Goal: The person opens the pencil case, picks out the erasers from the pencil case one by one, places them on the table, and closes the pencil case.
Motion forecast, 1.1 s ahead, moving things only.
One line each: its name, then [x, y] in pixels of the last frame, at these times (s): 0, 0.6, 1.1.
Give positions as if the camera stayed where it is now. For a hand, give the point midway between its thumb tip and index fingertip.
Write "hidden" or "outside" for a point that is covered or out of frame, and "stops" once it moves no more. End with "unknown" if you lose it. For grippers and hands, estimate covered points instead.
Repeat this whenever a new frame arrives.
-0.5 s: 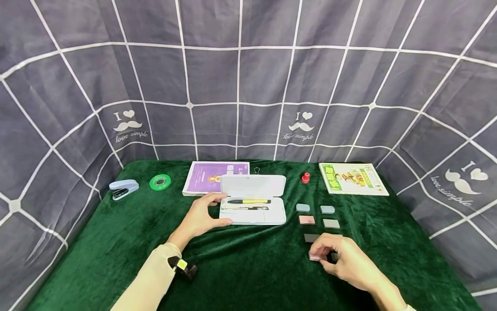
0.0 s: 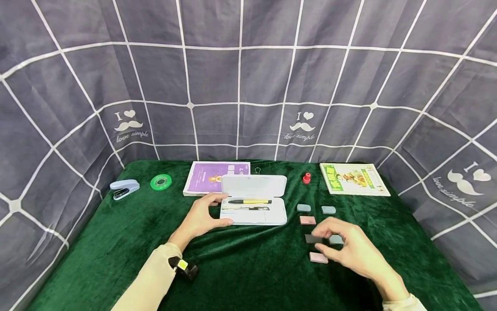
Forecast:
right hand: [316, 242] [292, 179] [283, 184]

